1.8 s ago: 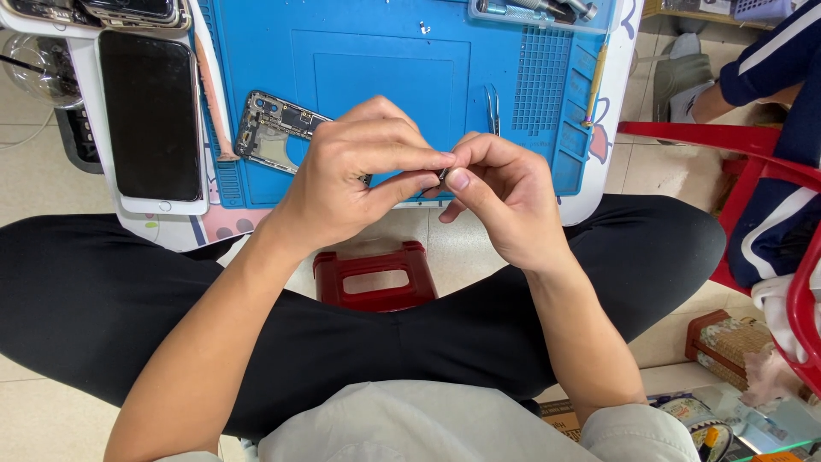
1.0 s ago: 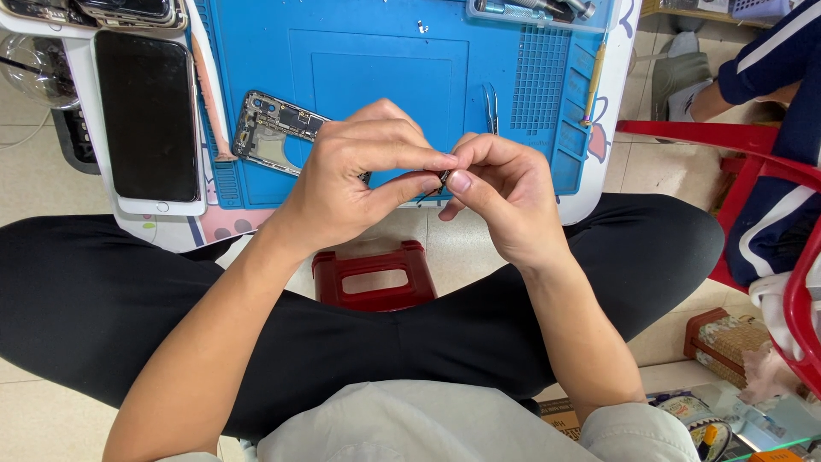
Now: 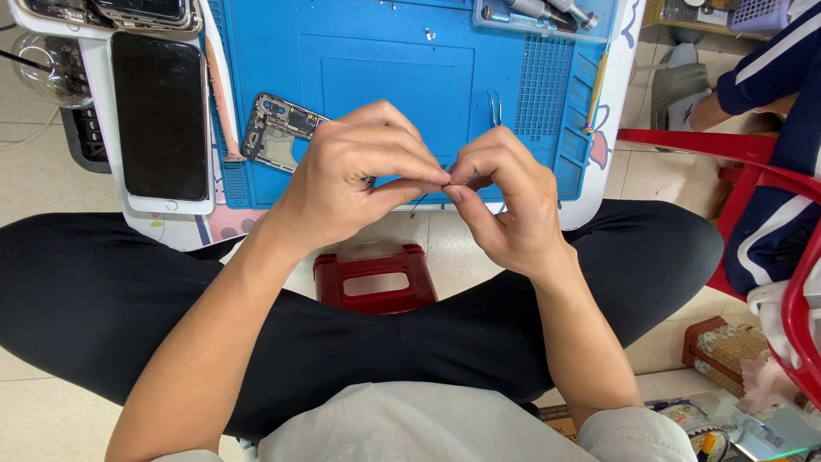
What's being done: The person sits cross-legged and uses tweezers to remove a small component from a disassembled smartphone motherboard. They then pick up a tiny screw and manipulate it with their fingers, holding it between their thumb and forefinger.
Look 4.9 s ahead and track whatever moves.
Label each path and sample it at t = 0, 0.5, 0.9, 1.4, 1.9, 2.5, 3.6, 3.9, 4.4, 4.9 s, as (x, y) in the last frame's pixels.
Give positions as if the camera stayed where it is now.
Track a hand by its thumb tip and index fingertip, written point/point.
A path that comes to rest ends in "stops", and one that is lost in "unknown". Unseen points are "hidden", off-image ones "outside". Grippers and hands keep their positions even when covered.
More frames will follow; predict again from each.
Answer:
small metal phone component with dark flex strip: (444, 186) (446, 189) (444, 198) (444, 201) (437, 204) (434, 200) (438, 181) (436, 181) (433, 183) (431, 186)
left hand: (445, 188)/(448, 174) (448, 189)/(445, 184) (444, 196)/(442, 197) (439, 201)/(441, 199) (427, 200)/(434, 201) (427, 197)/(421, 201) (440, 179)/(440, 170) (437, 176)/(439, 170) (426, 174)/(436, 174) (429, 177)/(435, 174)
right hand: (451, 180)/(455, 183) (451, 186)/(455, 190) (447, 194)/(453, 195) (446, 198)/(452, 201) (440, 203)/(445, 205) (438, 199)/(443, 201) (443, 179)/(433, 188) (443, 180)/(432, 189) (440, 183)/(431, 192) (436, 185)/(436, 195)

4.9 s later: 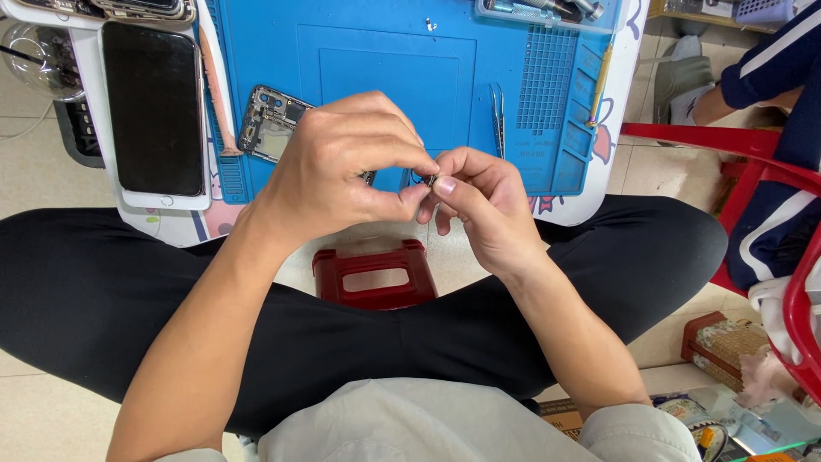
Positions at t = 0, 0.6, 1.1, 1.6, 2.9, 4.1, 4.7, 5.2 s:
small metal phone component with dark flex strip: (431, 181) (437, 181) (451, 172) (445, 169) (457, 171) (451, 167) (457, 169) (452, 178)
left hand: (429, 172)/(435, 170) (443, 174)/(438, 173) (448, 176)/(449, 169) (439, 167)/(444, 166) (459, 190)/(456, 173) (455, 190)/(453, 164) (459, 189)/(459, 173) (459, 186)/(459, 178)
right hand: (436, 181)/(436, 190) (440, 179)/(447, 181) (452, 170)/(465, 173) (462, 157)/(457, 173) (469, 155)/(457, 182) (461, 159)/(456, 171) (474, 157)/(458, 183) (460, 168)/(457, 180)

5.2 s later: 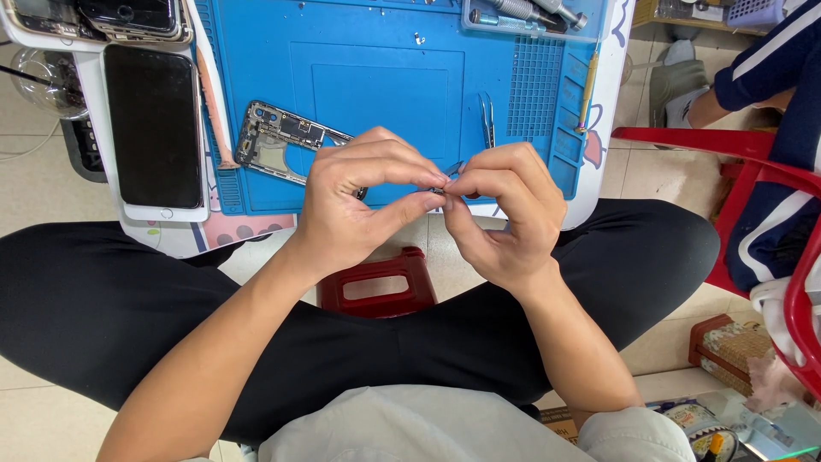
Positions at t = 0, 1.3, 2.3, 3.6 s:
small metal phone component with dark flex strip: (440, 189) (438, 187) (440, 188) (487, 122)
left hand: (446, 196)/(446, 189) (437, 193)/(439, 192) (441, 193)/(447, 188) (273, 186)/(302, 112)
right hand: (447, 179)/(445, 191) (448, 184)/(442, 194) (444, 187)/(447, 189) (494, 129)/(495, 132)

